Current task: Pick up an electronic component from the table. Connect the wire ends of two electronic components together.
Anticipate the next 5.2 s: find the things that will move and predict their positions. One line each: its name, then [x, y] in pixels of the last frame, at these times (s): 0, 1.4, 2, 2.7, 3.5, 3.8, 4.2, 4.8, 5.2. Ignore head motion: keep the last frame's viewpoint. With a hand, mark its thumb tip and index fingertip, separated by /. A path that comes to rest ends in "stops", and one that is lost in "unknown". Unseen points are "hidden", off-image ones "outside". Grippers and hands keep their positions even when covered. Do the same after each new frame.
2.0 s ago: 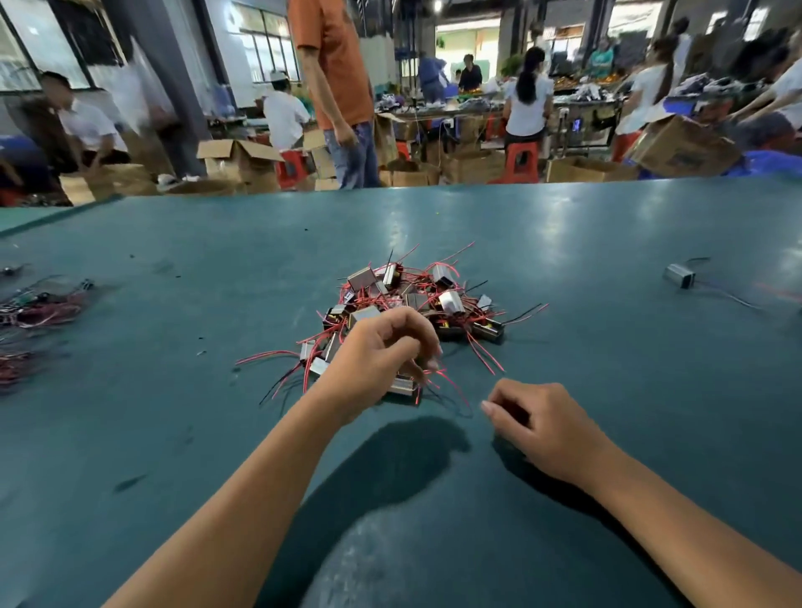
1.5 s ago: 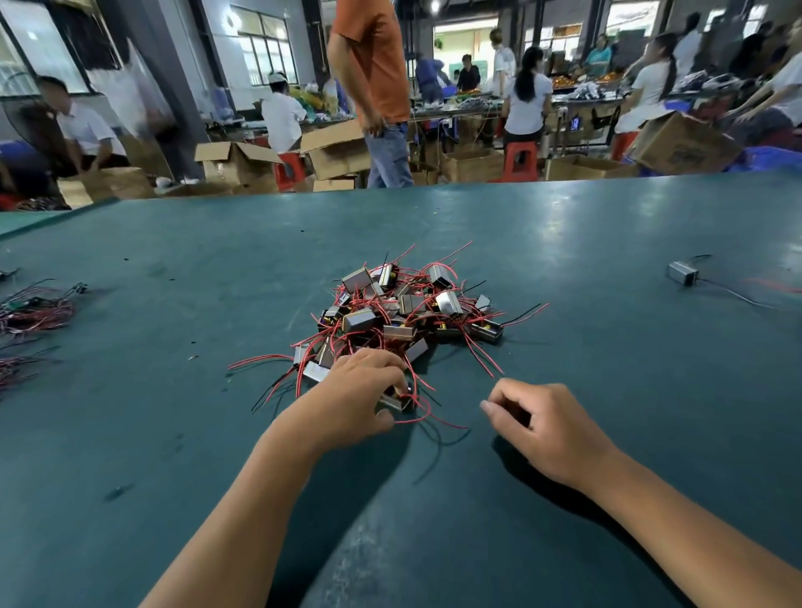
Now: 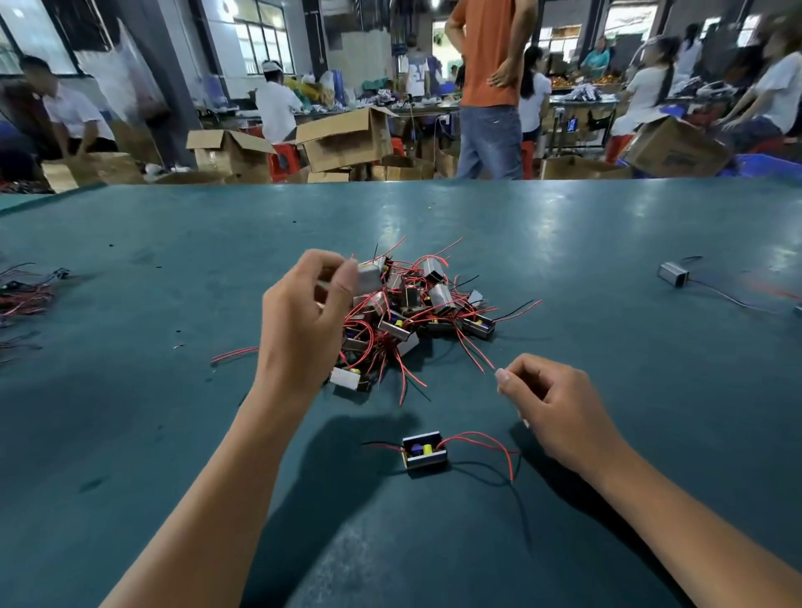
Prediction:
small metal-cased component with red and black wires: [424, 451] [424, 451] [424, 451] [424, 451] [430, 463] [440, 440] [457, 451] [453, 455] [446, 463]
small metal-cased component with red and black wires: hidden [244, 242] [464, 310] [510, 357] [560, 395] [547, 436] stops
left hand: [347, 261]/[346, 277] [229, 242]/[239, 221] [446, 321]/[444, 291] [499, 370]/[489, 347] [439, 464]/[455, 460] [418, 449]/[420, 453] [445, 445]/[443, 422] [463, 437]/[477, 439] [462, 438]/[474, 441]
right hand: [497, 372]/[512, 397] [407, 259]/[411, 270] [476, 337]/[472, 328] [520, 363]/[517, 354] [547, 418]/[533, 374] [555, 440]/[527, 402] [588, 356]/[570, 335] [523, 436]/[506, 407] [512, 445]/[505, 431]

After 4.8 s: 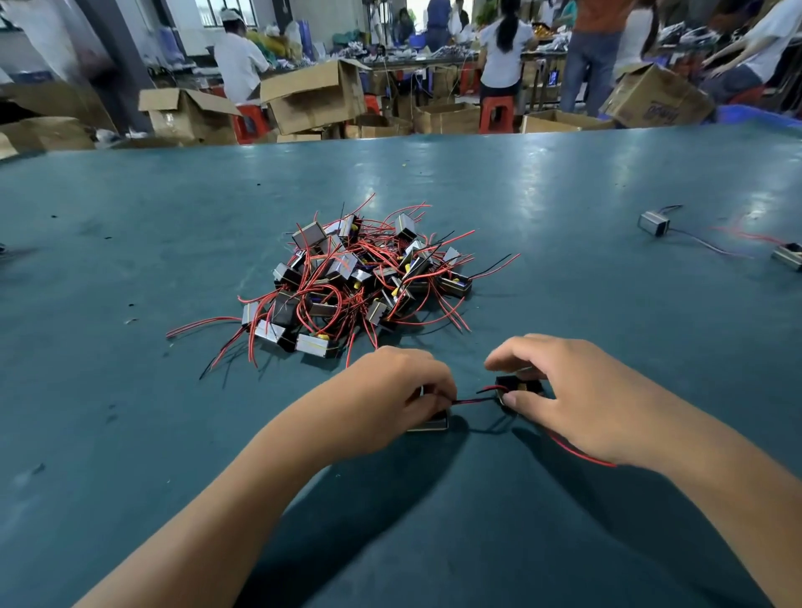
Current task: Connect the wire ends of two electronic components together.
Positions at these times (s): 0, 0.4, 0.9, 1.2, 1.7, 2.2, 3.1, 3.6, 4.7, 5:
small metal-cased component with red and black wires: [430, 415] [423, 424] [422, 427] [420, 434] [417, 432] [419, 435] [419, 439] hidden [414, 430] [418, 435]
left hand: [439, 396]/[454, 397] [438, 397]/[450, 399] [444, 398]/[450, 403] [445, 409]/[443, 411] [434, 398]/[437, 407] [433, 404]/[453, 409] [435, 407]/[446, 403] [496, 414]/[476, 387] [420, 358]/[420, 360] [440, 406]/[442, 410]
right hand: [500, 392]/[482, 363] [489, 401]/[482, 387] [485, 398]/[488, 398] [485, 398]/[489, 396] [481, 396]/[491, 398] [500, 373]/[499, 366] [499, 383]/[503, 379] [508, 395]/[503, 379] [491, 420]/[492, 404] [472, 387]/[487, 399]

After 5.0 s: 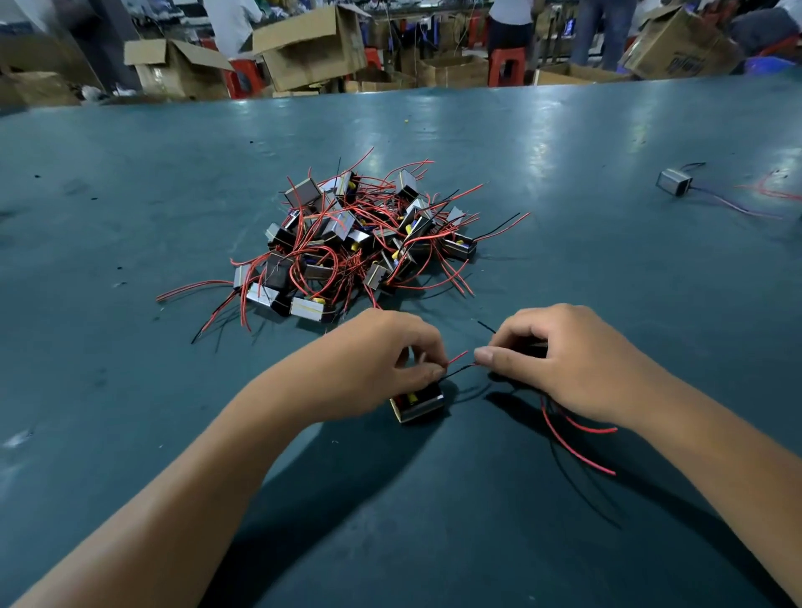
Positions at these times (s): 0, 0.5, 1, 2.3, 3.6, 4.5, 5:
small metal-cased component with red and black wires: [417, 401] [422, 408] [409, 419] [404, 408] [407, 404] [411, 409] [412, 409]
small metal-cased component with red and black wires: [529, 351] [526, 349] [532, 357] [512, 355] [498, 385] hidden hidden
left hand: [441, 372]/[443, 376] [449, 388]/[454, 390] [452, 397]/[446, 378] [454, 374]/[440, 371] [452, 349]/[455, 329] [468, 339]/[448, 354] [457, 324]/[441, 355]
right hand: [476, 352]/[492, 365] [477, 354]/[495, 366] [490, 387]/[488, 364] [473, 345]/[474, 347] [460, 344]/[465, 352] stops

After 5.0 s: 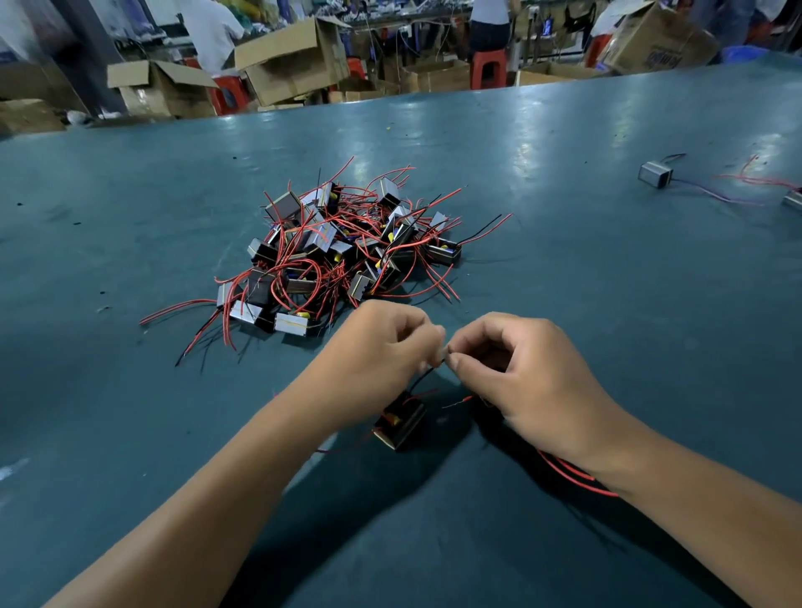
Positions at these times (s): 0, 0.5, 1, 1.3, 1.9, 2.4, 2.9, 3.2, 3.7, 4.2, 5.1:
left hand: [441, 332]/[427, 364] [440, 352]/[445, 345] [443, 358]/[440, 355] [451, 353]/[440, 365] [439, 358]/[418, 383] [419, 365]/[434, 354] [433, 353]/[434, 355] [435, 343]/[430, 354] [443, 364]/[436, 360] [442, 356]/[429, 361] [444, 366]/[432, 354]
right hand: [448, 355]/[450, 360] [449, 358]/[452, 363] [444, 368]/[444, 367] [449, 374]/[447, 372] [439, 377]/[444, 379] [446, 370]/[443, 373] [443, 371]/[443, 375] [440, 370]/[443, 377] [439, 378]/[439, 378] [434, 371]/[439, 373] [444, 366]/[442, 367]

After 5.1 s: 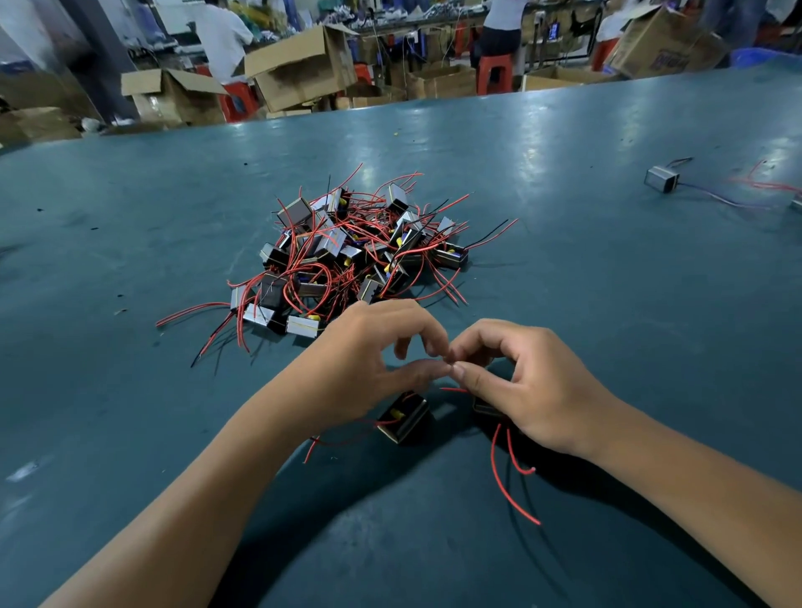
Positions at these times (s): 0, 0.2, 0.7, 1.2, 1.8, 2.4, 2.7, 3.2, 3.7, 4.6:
small metal-cased component with red and black wires: [402, 417] [403, 417] [393, 421] [394, 420] [391, 419] [385, 422] [387, 424] [397, 418] [406, 417] [405, 416]
small metal-cased component with red and black wires: [490, 405] [486, 404] [480, 406] [475, 395] [478, 394] [481, 393] [478, 388] [481, 377] stops
left hand: [452, 368]/[439, 356] [449, 361]/[439, 358] [444, 362]/[434, 365] [435, 344]/[425, 365] [430, 349]/[409, 371] [410, 394]/[390, 385] [407, 399]/[398, 395] [416, 381]/[405, 386] [426, 381]/[414, 359] [433, 355]/[420, 375]
right hand: [452, 367]/[449, 368] [448, 368]/[448, 366] [434, 373]/[442, 373] [436, 364]/[441, 367] [432, 370]/[434, 372] [442, 339]/[445, 333] [430, 400]/[433, 388] [432, 376]/[434, 385] [428, 367]/[430, 376] [428, 372]/[435, 383]

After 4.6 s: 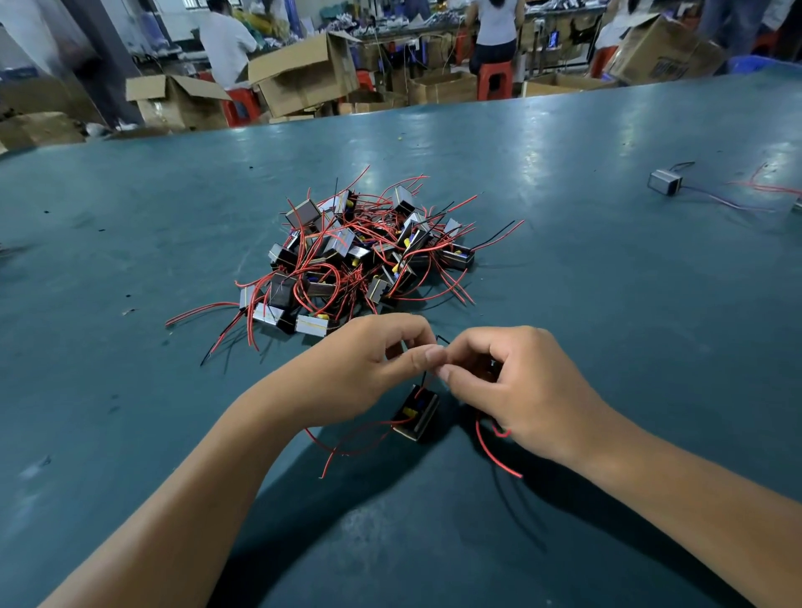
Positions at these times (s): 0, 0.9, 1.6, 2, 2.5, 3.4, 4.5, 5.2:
small metal-cased component with red and black wires: [416, 412] [425, 406] [425, 404] [429, 409] [425, 416] [433, 405] [427, 408] [430, 397]
left hand: [444, 351]/[432, 372] [440, 361]/[443, 350] [444, 344]/[430, 367] [440, 363]/[440, 349] [443, 367]/[436, 361] [446, 359]/[442, 362] [446, 349]/[444, 364] [438, 410]/[441, 379]
right hand: [439, 369]/[447, 380] [448, 364]/[448, 373] [445, 363]/[448, 371] [449, 366]/[454, 377] [445, 375]/[445, 380] [454, 358]/[459, 369] [458, 340]/[467, 349] [522, 364]/[490, 348]

